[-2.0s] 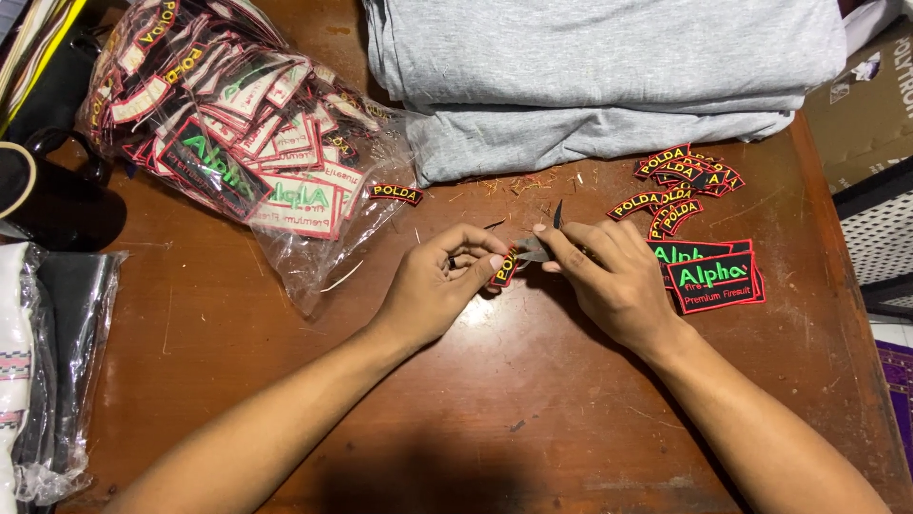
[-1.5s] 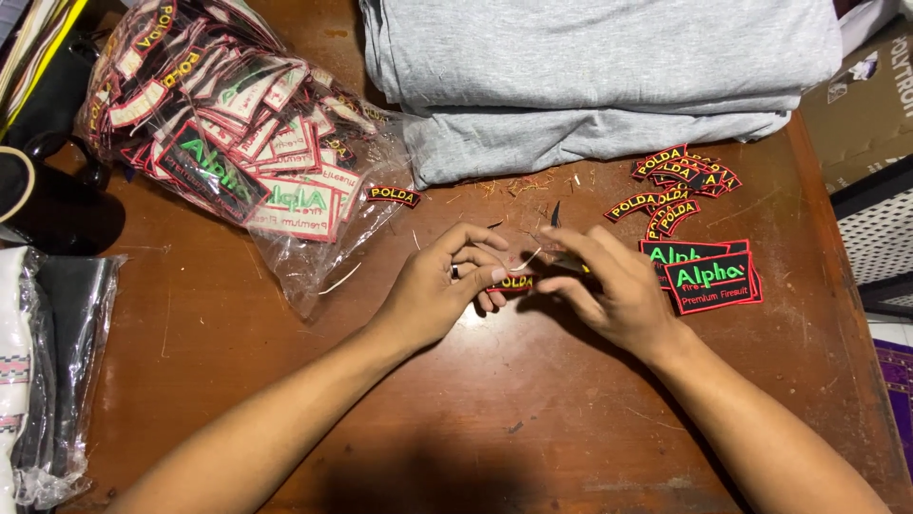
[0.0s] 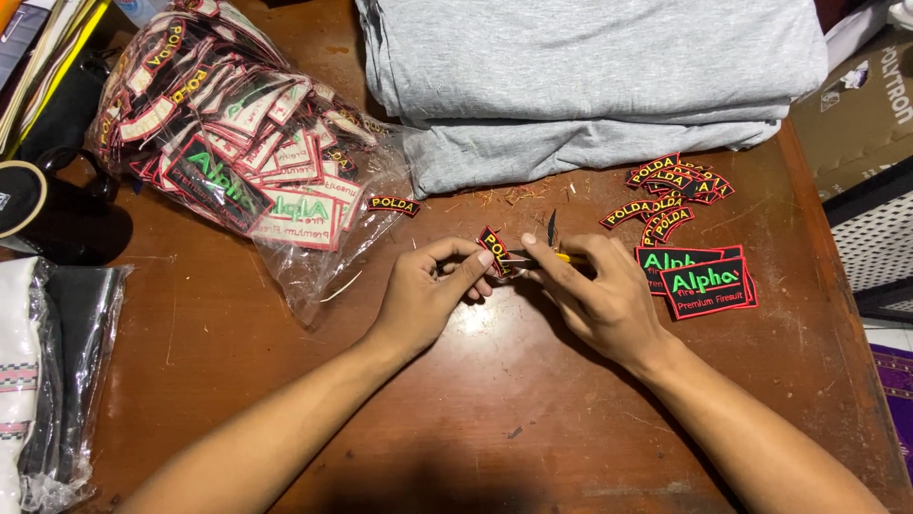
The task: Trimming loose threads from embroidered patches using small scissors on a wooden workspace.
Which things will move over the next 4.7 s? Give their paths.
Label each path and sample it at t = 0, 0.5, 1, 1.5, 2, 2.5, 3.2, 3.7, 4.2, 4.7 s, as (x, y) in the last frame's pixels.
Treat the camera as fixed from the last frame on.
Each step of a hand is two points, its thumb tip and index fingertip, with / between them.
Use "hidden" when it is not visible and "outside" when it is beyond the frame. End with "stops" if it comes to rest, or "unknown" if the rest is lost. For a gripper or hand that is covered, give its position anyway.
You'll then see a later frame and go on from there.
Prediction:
curved POLDA patch: (495, 253) (497, 255) (497, 263) (502, 263) (505, 273) stops
left hand: (491, 254)/(494, 257) (493, 258)/(498, 257) (492, 264)/(492, 268) (495, 261)/(499, 272) (498, 267)/(503, 280) (496, 266)/(504, 278) (499, 272)/(504, 283) stops

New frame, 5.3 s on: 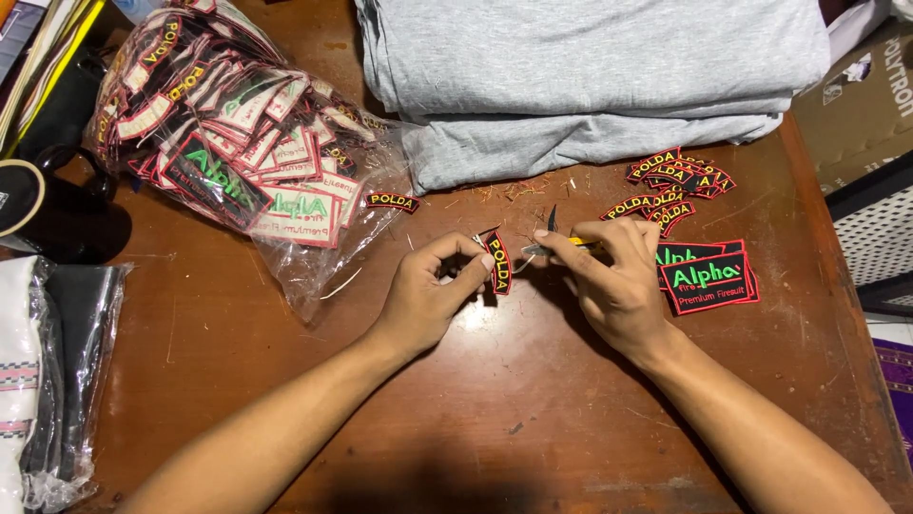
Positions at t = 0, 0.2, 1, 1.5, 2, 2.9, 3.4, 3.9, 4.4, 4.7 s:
yellow-handled thread snips: (565, 247) (555, 256) (555, 257) (555, 258) (553, 259) (558, 255) (554, 258) (553, 262) (554, 262) (561, 255)
left hand: (498, 260)/(501, 268) (495, 257)/(498, 263) (496, 260)/(502, 264) (501, 270)/(503, 261) (504, 278)/(507, 259) (499, 271)/(498, 264) stops
right hand: (560, 260)/(542, 238) (552, 259)/(529, 246) (551, 262)/(527, 247) (546, 264)/(526, 248) (543, 267)/(525, 249) (554, 261)/(532, 244) (550, 264)/(528, 250) (549, 266)/(527, 252) (552, 263)/(529, 253) (561, 256)/(536, 246)

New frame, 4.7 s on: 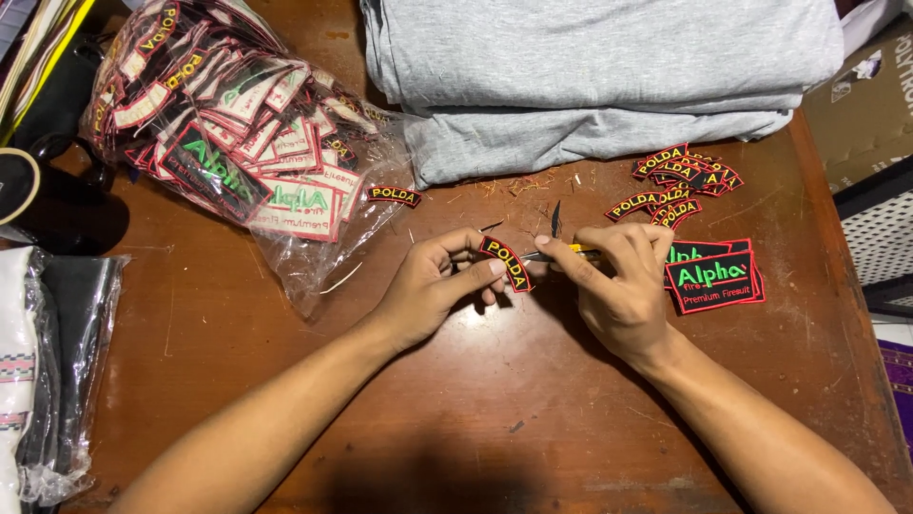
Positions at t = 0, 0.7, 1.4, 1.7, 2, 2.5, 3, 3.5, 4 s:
right hand: (566, 253)/(541, 243) (555, 257)/(531, 246) (552, 262)/(531, 249) (549, 263)/(529, 250) (557, 259)/(530, 250) (548, 263)/(529, 245) (547, 264)/(527, 244) stops

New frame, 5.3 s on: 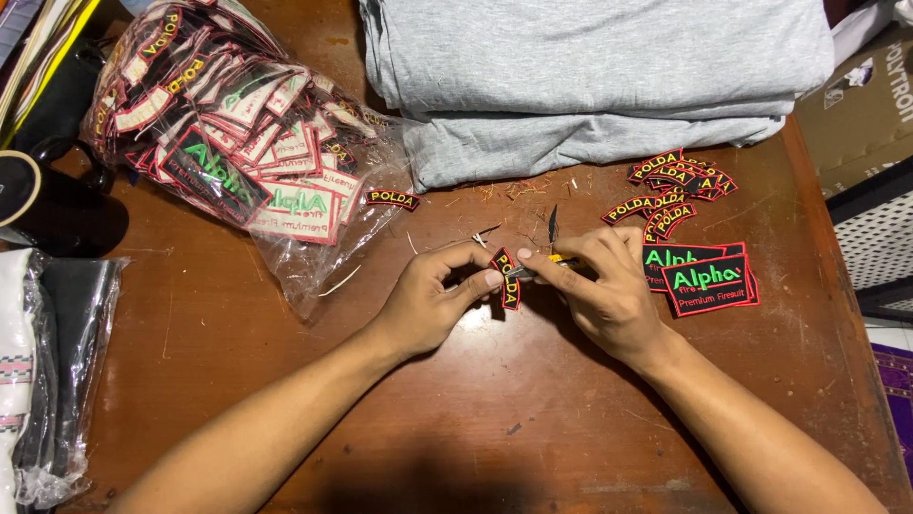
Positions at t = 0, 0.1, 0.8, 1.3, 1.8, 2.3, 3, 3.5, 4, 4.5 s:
curved POLDA patch: (509, 278) (510, 278) (509, 276) (508, 272) (509, 270) (510, 271) (500, 261) (488, 249) (501, 271) (484, 250)
yellow-handled thread snips: (551, 266) (551, 265) (553, 264) (550, 268) (551, 263) (549, 266) (552, 250) (545, 261) (541, 264) (524, 281)
left hand: (504, 273)/(506, 281) (504, 275)/(506, 283) (504, 274)/(506, 282) (500, 271)/(504, 278) (498, 269)/(504, 276) (496, 260)/(505, 277) (485, 245)/(498, 259) (472, 233)/(482, 227) (489, 252)/(493, 255) (469, 231)/(478, 234)
right hand: (540, 276)/(525, 259) (540, 275)/(526, 260) (542, 275)/(527, 259) (542, 270)/(524, 261) (542, 275)/(524, 257) (538, 278)/(520, 256) (547, 264)/(546, 228) (548, 267)/(541, 255) (538, 271)/(535, 260) (523, 284)/(526, 278)

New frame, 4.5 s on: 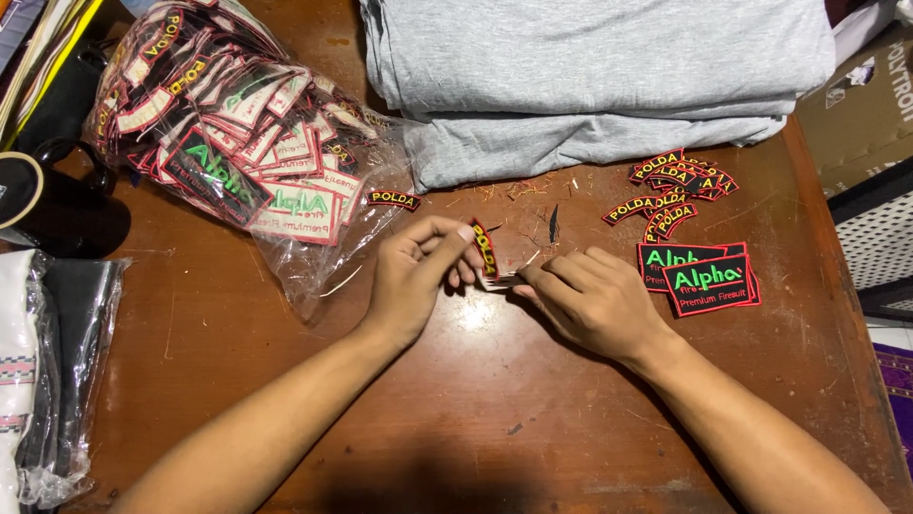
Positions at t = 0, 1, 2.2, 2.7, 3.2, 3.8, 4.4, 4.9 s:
curved POLDA patch: (485, 250) (515, 274) (515, 275) (507, 252) (506, 250) (509, 257) (509, 246) (511, 234)
yellow-handled thread snips: (525, 281) (577, 278) (575, 282) (561, 264) (549, 256) (548, 260) (548, 256) (555, 251)
left hand: (470, 231)/(479, 234) (509, 276)/(511, 259) (504, 291)/(519, 255) (494, 260)/(502, 255) (495, 256)/(503, 249) (500, 265)/(507, 260) (502, 271)/(507, 247) (495, 256)/(503, 248)
right hand: (524, 284)/(527, 278) (538, 275)/(535, 267) (534, 270)/(533, 273) (532, 269)/(543, 222) (536, 269)/(528, 239) (534, 271)/(529, 240) (535, 270)/(530, 237) (542, 262)/(539, 227)

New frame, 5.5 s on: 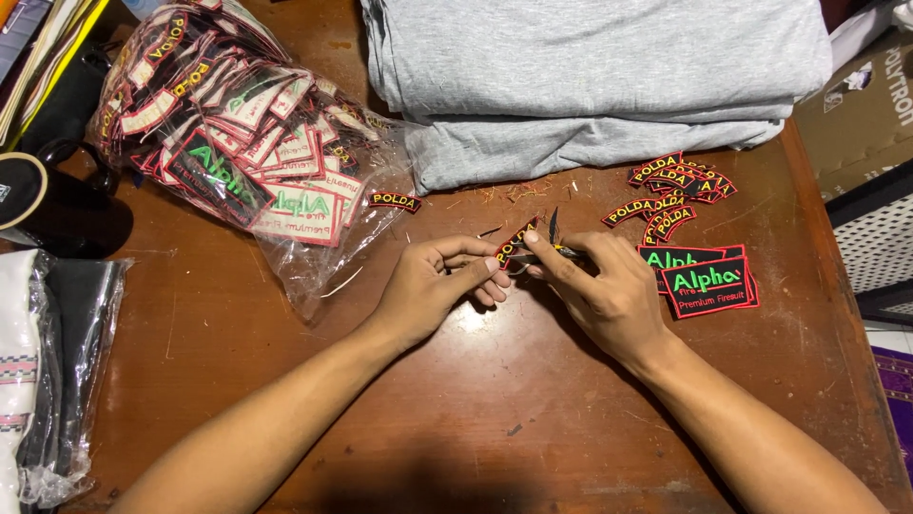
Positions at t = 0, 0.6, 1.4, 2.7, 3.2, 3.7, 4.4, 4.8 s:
curved POLDA patch: (515, 243) (514, 247) (512, 246) (512, 243) (516, 237) (515, 252) (514, 261) (515, 262)
yellow-handled thread snips: (556, 254) (549, 260) (552, 262) (545, 264) (546, 259) (548, 262) (542, 270) (544, 272)
left hand: (496, 264)/(505, 254) (500, 270)/(507, 264) (501, 267)/(507, 260) (499, 264)/(505, 260) (500, 260)/(503, 250) (499, 265)/(505, 266) (498, 269)/(507, 274) (500, 271)/(508, 274)
right hand: (541, 265)/(526, 240) (534, 271)/(523, 242) (540, 271)/(526, 252) (530, 277)/(519, 260) (536, 271)/(528, 251) (538, 277)/(525, 255) (531, 284)/(520, 266) (534, 280)/(523, 269)

